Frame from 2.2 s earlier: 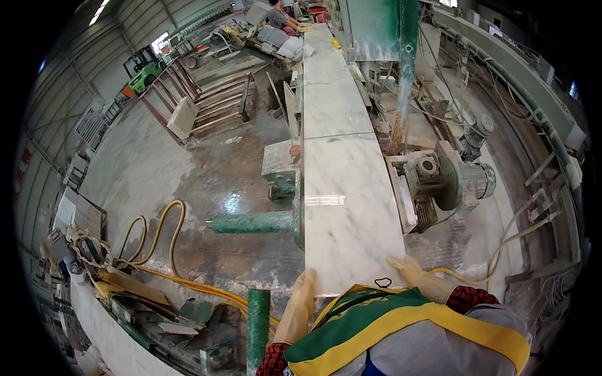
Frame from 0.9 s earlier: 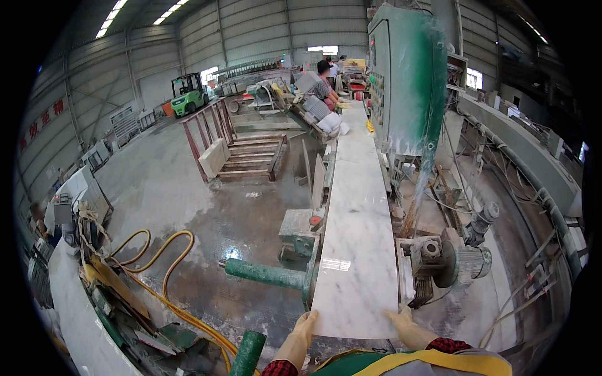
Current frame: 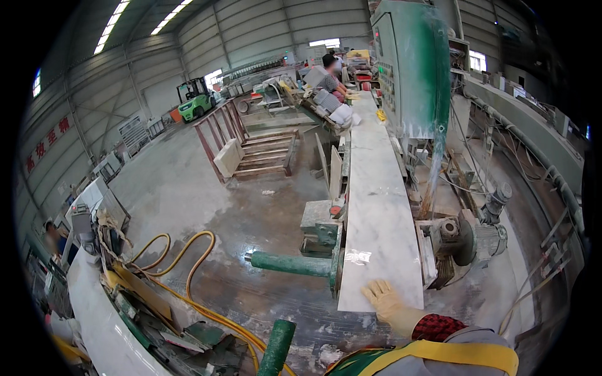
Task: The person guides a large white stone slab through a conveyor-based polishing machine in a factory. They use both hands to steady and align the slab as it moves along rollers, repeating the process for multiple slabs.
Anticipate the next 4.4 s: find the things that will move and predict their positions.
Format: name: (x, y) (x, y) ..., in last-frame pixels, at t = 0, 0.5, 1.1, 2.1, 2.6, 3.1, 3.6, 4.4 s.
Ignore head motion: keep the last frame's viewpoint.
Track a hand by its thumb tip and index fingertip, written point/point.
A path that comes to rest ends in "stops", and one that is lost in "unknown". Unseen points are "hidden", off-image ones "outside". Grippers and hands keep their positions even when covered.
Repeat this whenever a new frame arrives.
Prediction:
right hand: (376, 305)/(364, 289) (378, 300)/(366, 283) (349, 307)/(349, 291) (386, 296)/(383, 282) (422, 290)/(423, 278) (421, 316)/(426, 306) (393, 334)/(395, 326) (370, 350)/(370, 345)

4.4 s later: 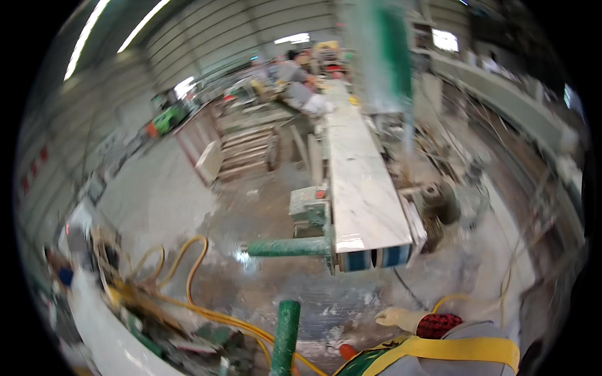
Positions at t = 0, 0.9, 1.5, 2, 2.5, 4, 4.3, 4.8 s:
right hand: (375, 322)/(374, 318) (381, 335)/(381, 332) (373, 329)/(375, 329) (328, 366)/(327, 361) outside outside outside outside

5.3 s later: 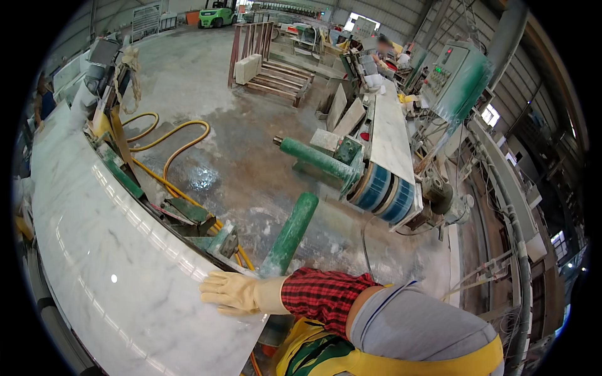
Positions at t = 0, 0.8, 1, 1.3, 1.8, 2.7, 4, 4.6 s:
right hand: (223, 310)/(208, 298) (224, 311)/(208, 300) (225, 310)/(209, 300) (227, 309)/(212, 298) (232, 308)/(215, 301) (238, 299)/(224, 293) (228, 284)/(213, 275) (202, 264)/(187, 253)

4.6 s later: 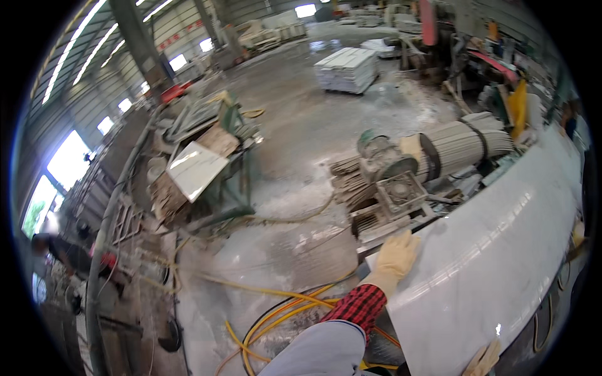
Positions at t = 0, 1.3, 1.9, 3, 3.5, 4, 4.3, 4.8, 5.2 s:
white marble slab: (442, 315) (442, 315) (423, 323) (410, 321) (402, 313) (409, 319) (424, 333) outside hidden
left hand: (413, 251)/(416, 238) (411, 255)/(413, 239) (410, 253)/(418, 236) (416, 232)/(427, 218) (331, 274)/(346, 266) (440, 254)/(433, 252) (447, 254)/(434, 241) (500, 349)/(490, 337) unknown
right hand: (484, 350)/(496, 340) outside outside outside/(385, 372) (387, 373)/(384, 370) (387, 368)/(380, 363) outside/(392, 370) unknown

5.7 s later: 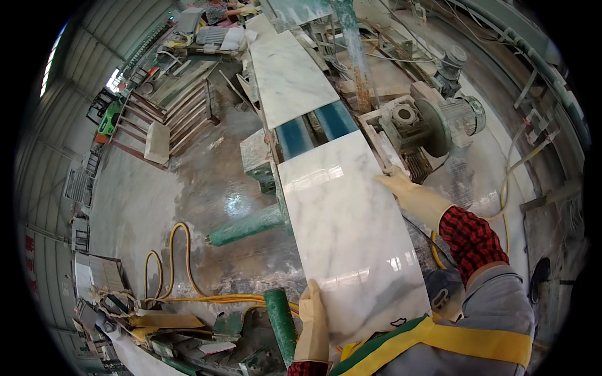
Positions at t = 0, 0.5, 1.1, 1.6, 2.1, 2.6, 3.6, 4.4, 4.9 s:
white marble slab: (350, 235) (340, 224) (315, 211) (311, 183) (310, 168) (316, 166) (300, 195) stops
left hand: (312, 280)/(322, 285) (314, 263)/(319, 271) (314, 266)/(317, 261) (313, 252)/(315, 249) (312, 248)/(316, 246) (311, 241)/(317, 240) (240, 329)/(242, 320) outside outside
right hand: (372, 178)/(380, 171) (411, 242)/(408, 243) (398, 240)/(397, 241) (396, 223)/(395, 224) (394, 218)/(395, 215) (391, 213)/(394, 215) (420, 218)/(420, 223) (394, 273)/(395, 274) (392, 276)/(397, 276)

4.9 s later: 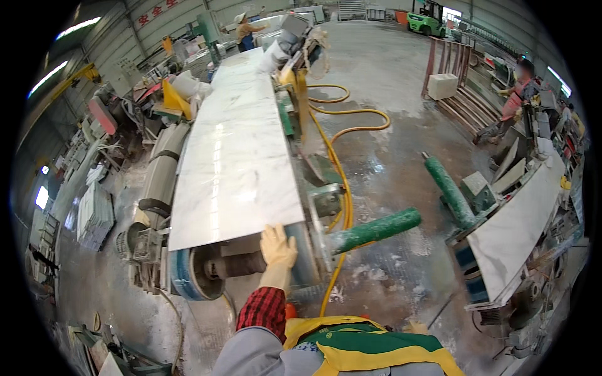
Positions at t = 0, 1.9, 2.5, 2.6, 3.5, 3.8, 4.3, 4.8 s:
left hand: (292, 239)/(278, 225) (197, 236)/(187, 223) (196, 239)/(188, 226) (196, 239)/(188, 226) (194, 241)/(188, 230) stops
right hand: (410, 319)/(407, 324) (283, 202)/(281, 184) (284, 203)/(282, 189) (284, 204)/(283, 189) (282, 203)/(280, 191) stops

